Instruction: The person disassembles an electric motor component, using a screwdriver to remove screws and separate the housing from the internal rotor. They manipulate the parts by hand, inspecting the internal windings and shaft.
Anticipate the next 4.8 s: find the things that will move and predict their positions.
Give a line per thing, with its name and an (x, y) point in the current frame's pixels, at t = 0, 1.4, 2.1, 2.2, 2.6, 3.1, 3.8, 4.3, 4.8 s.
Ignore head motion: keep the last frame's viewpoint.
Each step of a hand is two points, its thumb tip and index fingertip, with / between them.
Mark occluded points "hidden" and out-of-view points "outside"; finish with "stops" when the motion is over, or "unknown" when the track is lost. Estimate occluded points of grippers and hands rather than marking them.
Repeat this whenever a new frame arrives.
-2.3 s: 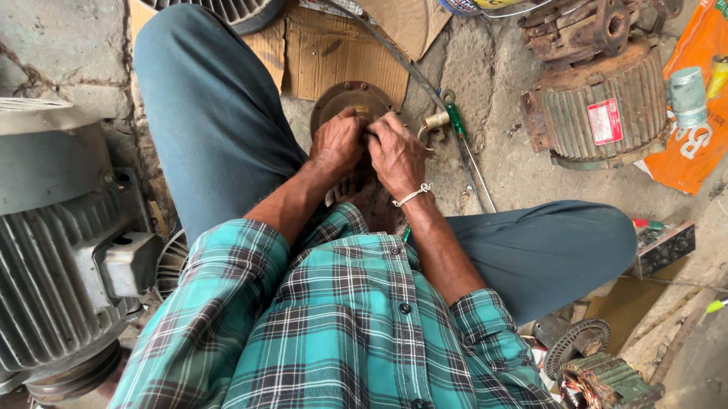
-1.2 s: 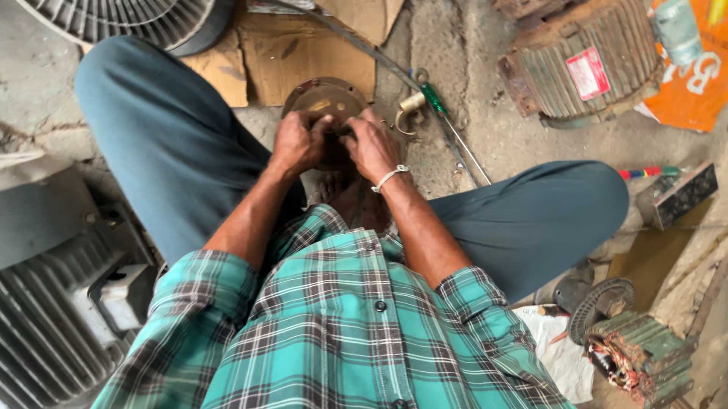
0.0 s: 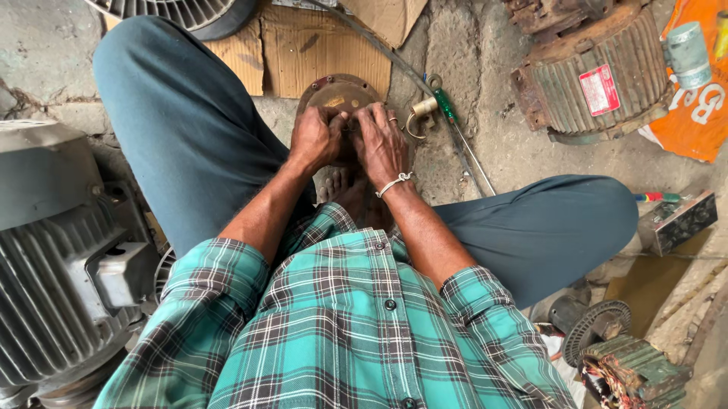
round brown metal motor cover: (340, 116) (340, 121) (341, 120) (341, 120) (342, 121) (344, 124) (361, 115) (445, 31) (372, 40)
left hand: (346, 114)/(345, 116) (349, 117)/(346, 121) (349, 117)/(349, 120) (348, 121)/(349, 121) (352, 129)/(348, 123) (355, 118)/(304, 93) (347, 92)/(320, 81) (377, 7)/(366, 3) (286, 24)/(346, 47)
right hand: (360, 135)/(362, 112) (353, 127)/(361, 129) (355, 124)/(363, 126) (354, 122)/(362, 126) (370, 110)/(375, 111) (370, 129)/(396, 118) (404, 90)/(412, 100) (523, 16)/(536, 7) (407, 49)/(423, 35)

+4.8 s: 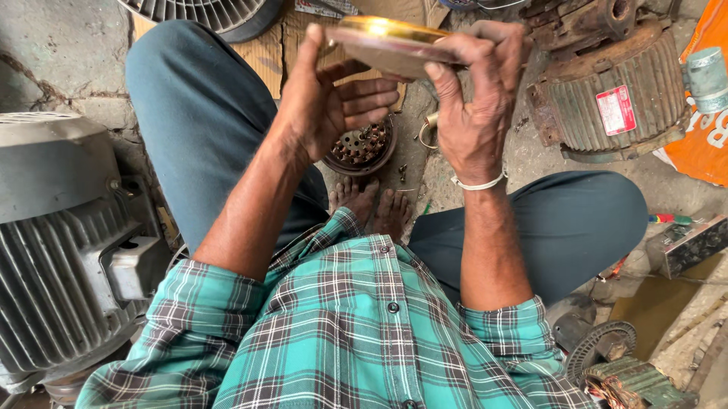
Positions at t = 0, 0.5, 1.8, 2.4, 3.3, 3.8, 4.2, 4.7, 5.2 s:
round brown metal motor cover: (392, 48) (382, 36) (398, 60) (402, 71) (403, 60) (382, 82) (419, 109) (415, 101) (380, 3)
left hand: (311, 29)/(366, 54) (327, 53)/(344, 62) (368, 106)/(341, 73) (349, 70)/(331, 32) (359, 69)/(353, 47) (330, 88)/(339, 94) (365, 102)/(378, 124) (424, 135)/(405, 82) outside
right hand: (426, 57)/(442, 44) (435, 81)/(439, 61) (428, 92)/(458, 69) (425, 100)/(464, 63) (440, 58)/(471, 46) (399, 128)/(404, 104) (394, 123)/(414, 93) (417, 107)/(434, 83) (526, 95)/(498, 74)

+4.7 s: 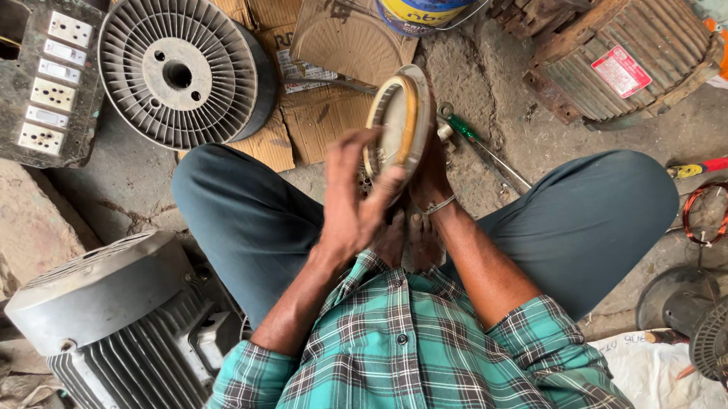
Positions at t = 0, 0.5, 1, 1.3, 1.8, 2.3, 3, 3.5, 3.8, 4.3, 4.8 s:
round brown metal motor cover: (400, 131) (334, 70) (319, 72) (326, 91) (322, 120) (410, 117) (392, 135) (365, 149) (332, 138) (345, 148) (348, 147)
left hand: (395, 171)/(367, 131) (263, 98)/(279, 85) (264, 106)/(282, 89) (268, 105)/(290, 98) (306, 118)/(296, 111) (389, 139)/(389, 116) (394, 151)/(400, 136) (366, 151)/(378, 154) (326, 148)/(334, 131) (355, 165)/(358, 136) (369, 159)/(380, 145)
right hand: (401, 137)/(414, 107) (490, 93)/(461, 80) (476, 92)/(447, 86) (475, 92)/(446, 86) (425, 106)/(406, 104) (391, 153)/(408, 113) (368, 180)/(379, 130) (404, 136)/(368, 107) (408, 123)/(402, 102) (394, 165)/(363, 128) (377, 133)/(418, 146)

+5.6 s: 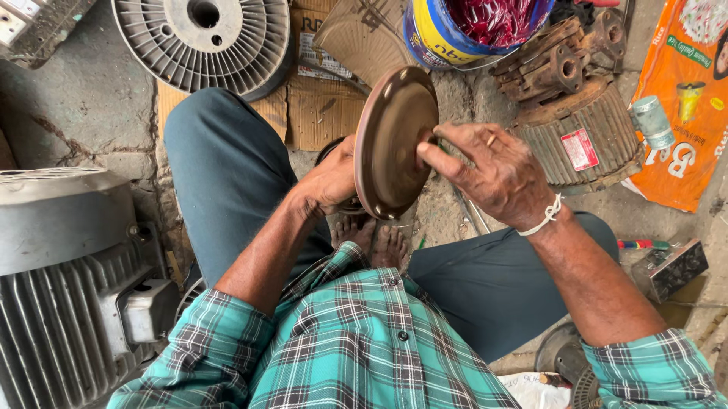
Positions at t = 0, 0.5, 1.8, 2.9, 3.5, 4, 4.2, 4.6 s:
round brown metal motor cover: (397, 142) (392, 142) (369, 92) (190, 72) stops
round motor housing with copper windings and shaft: (344, 170) (344, 170) (344, 170) (344, 170) (353, 178) (354, 177) (355, 178) (369, 180)
left hand: (389, 161)/(400, 153) (389, 154)/(397, 143) (370, 117)/(375, 99) (319, 90)/(296, 48) (325, 161)/(325, 146) (329, 175)/(317, 156) (335, 168)/(319, 162) (350, 175)/(347, 162)
right hand: (440, 161)/(424, 147) (424, 134)/(439, 128) (497, 100)/(462, 111) (468, 103)/(450, 107) (409, 152)/(413, 146) (403, 165)/(411, 154) (404, 168)/(412, 156) (394, 176)/(404, 146)

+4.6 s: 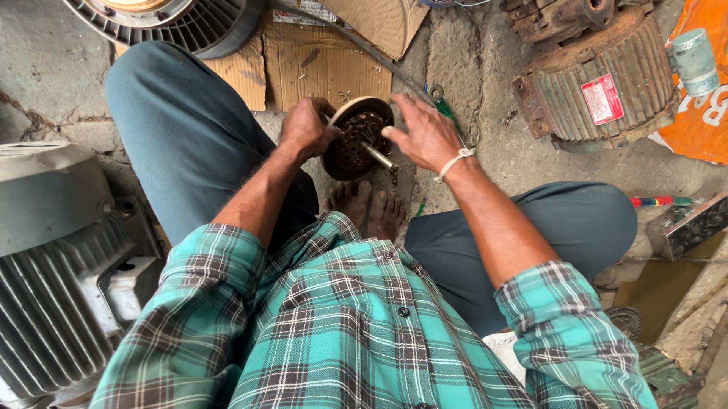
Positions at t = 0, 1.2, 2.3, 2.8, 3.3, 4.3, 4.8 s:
left hand: (337, 134)/(333, 119) (336, 128)/(334, 117) (333, 131)/(334, 117) (332, 128)/(334, 116) (334, 131)/(336, 116) (328, 123)/(324, 109) (339, 163)/(316, 149)
right hand: (384, 133)/(393, 99) (360, 137)/(376, 89) (383, 120)/(382, 93) (384, 115)/(381, 94) (366, 124)/(385, 94) (369, 126)/(380, 113) (369, 123)/(369, 104)

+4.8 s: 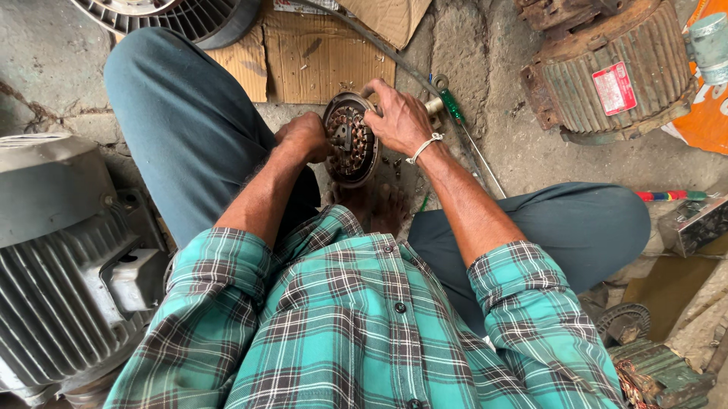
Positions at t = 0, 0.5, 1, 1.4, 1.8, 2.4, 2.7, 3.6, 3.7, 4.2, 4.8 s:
round motor housing with copper windings and shaft: (350, 140) (337, 113) (335, 105) (341, 102) (343, 93) (343, 86) (338, 142) stops
long green-handled screwdriver: (471, 142) (471, 142) (471, 142) (471, 142) (471, 142) (467, 136) (468, 108) (466, 97) (480, 89) (407, 80) (412, 84)
left hand: (340, 156)/(317, 141) (316, 117)/(309, 111) (334, 124)/(334, 104) (336, 138)/(352, 113) (344, 109)/(350, 104) (341, 121)/(337, 105) (322, 146)/(315, 129) (398, 185)/(397, 171) (402, 181)/(400, 172) (386, 170)/(381, 151) (351, 143)/(333, 104)
right hand: (370, 115)/(370, 95) (379, 108)/(381, 83) (384, 116)/(389, 84) (412, 109)/(419, 94) (447, 130)/(460, 116) (456, 135)/(469, 125) (465, 100)/(487, 89) (431, 106)/(436, 102) (444, 103)/(449, 107) (380, 103)/(399, 100) (367, 100)/(383, 89)

